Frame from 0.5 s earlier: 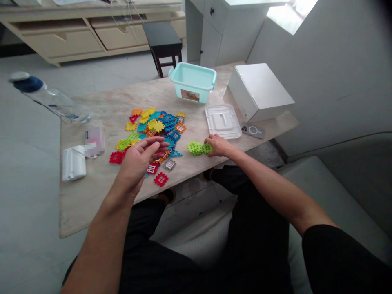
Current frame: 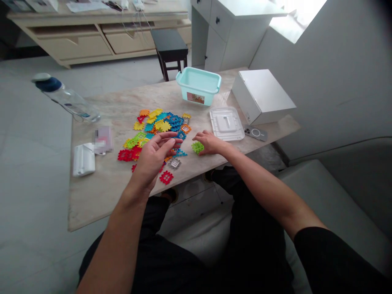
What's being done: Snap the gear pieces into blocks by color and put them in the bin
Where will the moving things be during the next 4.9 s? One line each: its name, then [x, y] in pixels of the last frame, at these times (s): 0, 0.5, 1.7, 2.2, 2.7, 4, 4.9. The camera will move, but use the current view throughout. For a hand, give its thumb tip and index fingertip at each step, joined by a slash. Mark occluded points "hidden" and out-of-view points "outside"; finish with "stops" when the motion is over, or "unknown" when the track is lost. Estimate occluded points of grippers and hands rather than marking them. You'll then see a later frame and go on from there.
lime green gear piece: [198, 146] [199, 146] [201, 147] [213, 144] [211, 147] hidden hidden
lime green gear piece: hidden hidden hidden hidden hidden [139, 144] [131, 136]
left hand: [177, 139]/[176, 137] [172, 140]/[172, 136] [162, 135]/[171, 139] [152, 131]/[170, 138] [163, 131]/[175, 137] [135, 151]/[137, 144] [129, 134]/[135, 136]
right hand: [199, 155]/[192, 141] [199, 154]/[195, 144] [201, 153]/[201, 146] [211, 149]/[211, 141] [211, 153]/[212, 146] [200, 154]/[199, 147] [181, 149]/[175, 138]

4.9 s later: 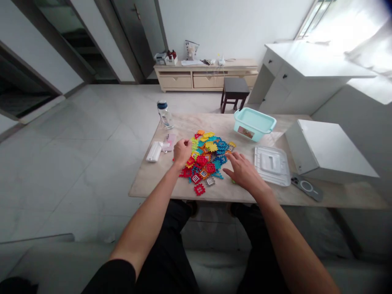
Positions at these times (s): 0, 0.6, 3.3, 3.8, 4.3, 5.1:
lime green gear piece: [193, 145] [241, 163] hidden hidden hidden hidden
left hand: [192, 143]/[194, 146] [231, 155]/[231, 157] unknown
right hand: [225, 169]/[223, 158] [240, 170]/[239, 158] unknown

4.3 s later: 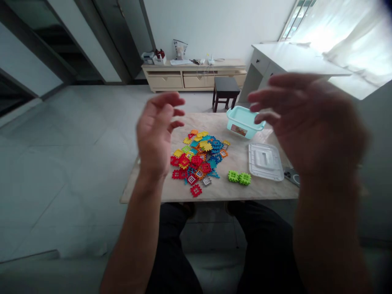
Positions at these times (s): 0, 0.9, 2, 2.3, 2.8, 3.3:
lime green gear piece: hidden hidden [192, 159] [186, 154] [217, 163] [244, 164]
left hand: [168, 117]/[176, 108] [192, 158]/[195, 154] [189, 164]/[192, 160] [186, 156]/[185, 156] [217, 164]/[216, 163] [211, 164]/[207, 165]

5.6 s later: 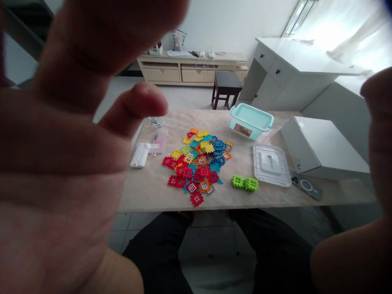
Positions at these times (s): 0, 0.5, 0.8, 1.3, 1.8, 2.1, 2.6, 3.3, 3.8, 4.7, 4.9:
lime green gear piece: [185, 150] [185, 150] [185, 150] [185, 150] [185, 150] [185, 150] [185, 149] [186, 149] [198, 149] [231, 177] [234, 179]

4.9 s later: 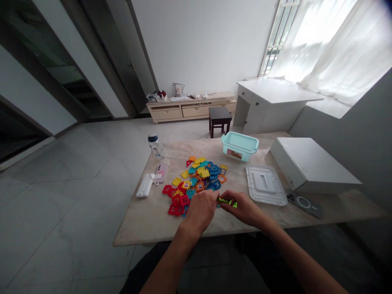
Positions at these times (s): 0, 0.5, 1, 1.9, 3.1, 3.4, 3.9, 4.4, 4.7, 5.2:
lime green gear piece: [224, 201] [227, 200] [249, 196] hidden hidden hidden hidden hidden hidden hidden
lime green gear piece: hidden hidden hidden hidden hidden hidden hidden [192, 184] [203, 188] [187, 181]
left hand: [216, 200]/[218, 203] [218, 199]/[221, 201] [212, 193]/[212, 182] [199, 198]/[198, 192] [204, 177]/[201, 174] [198, 179]/[197, 181] [199, 185]/[196, 180] [191, 184]/[191, 178] [202, 188]/[202, 184] [184, 185]/[187, 180]
right hand: [219, 205]/[219, 203] [222, 210]/[215, 200] [249, 201]/[246, 190] [235, 198]/[238, 193] [231, 191]/[234, 195] [227, 193]/[229, 196] [223, 197]/[224, 196] [228, 205]/[228, 204] [235, 200]/[233, 194] unknown

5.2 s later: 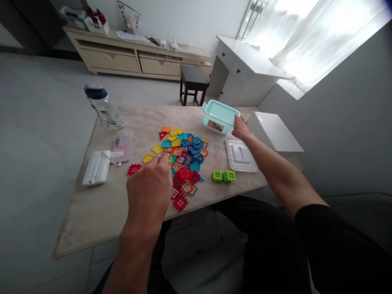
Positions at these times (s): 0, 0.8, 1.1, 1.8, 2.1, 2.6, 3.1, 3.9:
mint green plastic bin: [221, 121] [221, 125] [222, 128] [233, 140] [230, 141] [232, 144] [232, 144] [243, 139]
clear white bin lid: [241, 155] [241, 155] [241, 155] [241, 155] [241, 155] [244, 157] [244, 142] [253, 134]
lime green gear piece: [170, 160] hidden hidden [191, 171] [201, 175] [204, 177] [205, 177] [208, 177]
left hand: [168, 166]/[170, 159] [178, 167]/[183, 162] [178, 170]/[183, 165] [189, 174]/[189, 168] [202, 175]/[200, 170] [204, 177]/[201, 171] [205, 177]/[202, 171] [209, 179]/[207, 173]

